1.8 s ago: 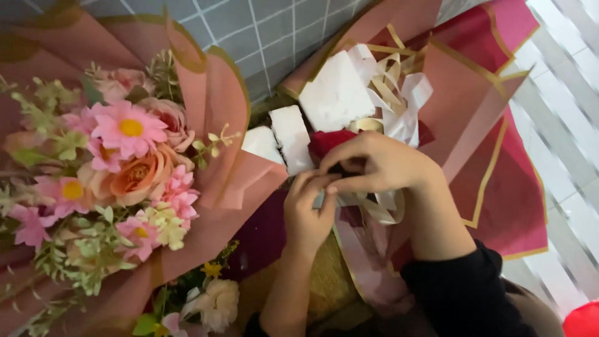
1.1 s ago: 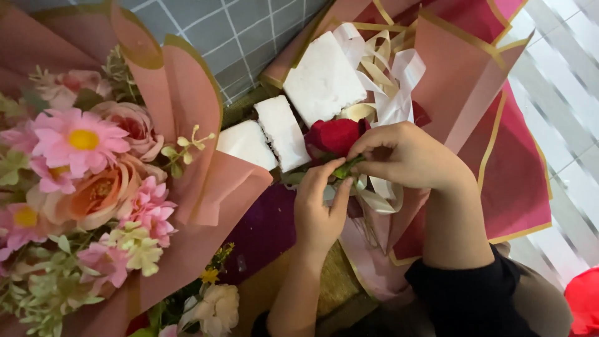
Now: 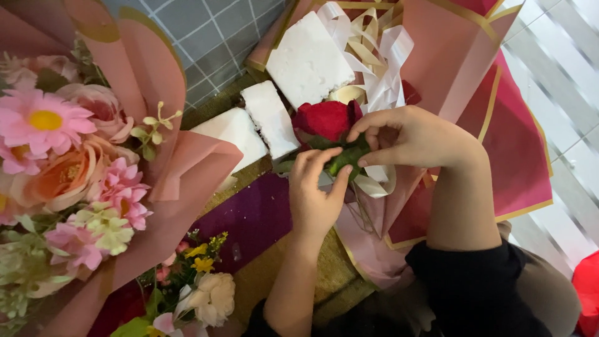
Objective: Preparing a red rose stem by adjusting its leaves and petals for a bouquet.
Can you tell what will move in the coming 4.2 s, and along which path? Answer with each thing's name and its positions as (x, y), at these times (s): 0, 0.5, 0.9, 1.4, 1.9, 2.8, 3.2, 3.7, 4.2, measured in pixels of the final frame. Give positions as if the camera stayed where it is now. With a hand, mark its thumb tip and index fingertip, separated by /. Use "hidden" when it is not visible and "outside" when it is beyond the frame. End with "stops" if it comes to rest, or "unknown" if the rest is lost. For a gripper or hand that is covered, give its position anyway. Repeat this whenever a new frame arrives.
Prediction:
left hand: (346, 164)/(338, 149) (345, 162)/(343, 153) (344, 162)/(343, 155) (352, 167)/(347, 157) (357, 172)/(343, 152) (355, 174)/(353, 155) (347, 165)/(350, 157) (359, 180)/(351, 164) (356, 174)/(347, 161)
right hand: (361, 169)/(351, 143) (360, 172)/(350, 152) (360, 173)/(349, 155) (358, 172)/(347, 153) (366, 174)/(357, 149) (361, 176)/(354, 150) (357, 172)/(355, 167) (388, 147)/(385, 149) (396, 142)/(393, 145)

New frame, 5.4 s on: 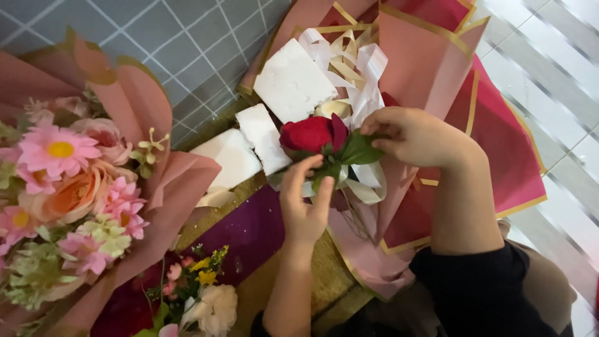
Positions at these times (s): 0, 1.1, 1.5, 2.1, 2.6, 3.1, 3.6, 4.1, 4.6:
red rose with green leaves: (314, 137) (300, 126) (303, 130) (310, 121) (294, 131) (311, 114) (307, 119) (306, 122) (303, 125)
left hand: (328, 174)/(321, 157) (322, 169)/(325, 167) (315, 175)/(331, 175) (318, 175)/(323, 170) (322, 174)/(326, 171) (323, 175)/(333, 192) (320, 172)/(329, 176) (321, 174)/(334, 182) (322, 171)/(336, 179)
right hand: (376, 146)/(366, 137) (348, 183)/(342, 174) (325, 229)/(331, 230) (359, 159)/(361, 124) (356, 169)/(342, 133) (370, 121)/(415, 41) (388, 103)/(443, 39) (377, 131)/(374, 65) (380, 120)/(398, 51)

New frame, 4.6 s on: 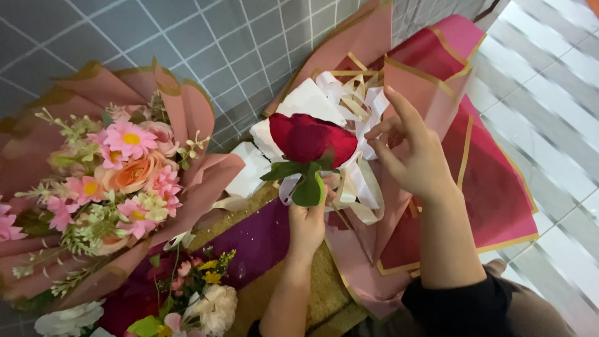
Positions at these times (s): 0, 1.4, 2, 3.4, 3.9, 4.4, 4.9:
red rose with green leaves: (312, 142) (320, 152) (320, 157) (345, 162) (338, 163) (320, 153) (336, 155)
left hand: (324, 182)/(336, 191) (322, 188)/(324, 178) (330, 185)/(331, 185) (320, 189)/(323, 193) (320, 190)/(323, 208) (315, 184)/(330, 179) (320, 178)/(332, 173)
right hand: (375, 142)/(388, 88) (414, 128)/(398, 104) (331, 188)/(325, 165) (349, 216)/(348, 121) (332, 190)/(343, 151) (303, 175)/(332, 157) (365, 208)/(354, 102)

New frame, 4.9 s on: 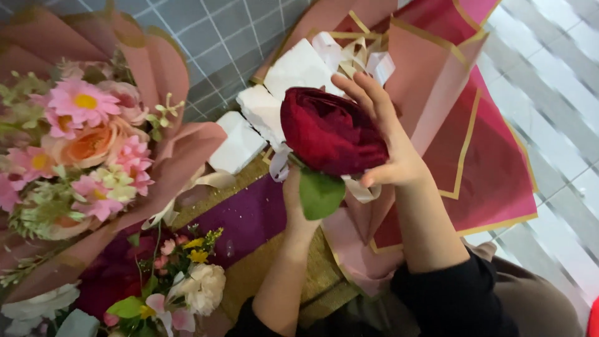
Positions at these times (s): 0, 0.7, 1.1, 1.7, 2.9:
red rose with green leaves: (332, 134) (347, 154) (322, 182) (310, 201) (342, 201)
left hand: (314, 158)/(327, 153) (288, 168)/(285, 144) (350, 242)/(279, 142) (332, 238)/(276, 164) (363, 228)/(317, 150)
right hand: (365, 196)/(357, 70) (354, 194)/(366, 110) (326, 234)/(326, 103) (321, 252)/(291, 151) (328, 249)/(324, 160)

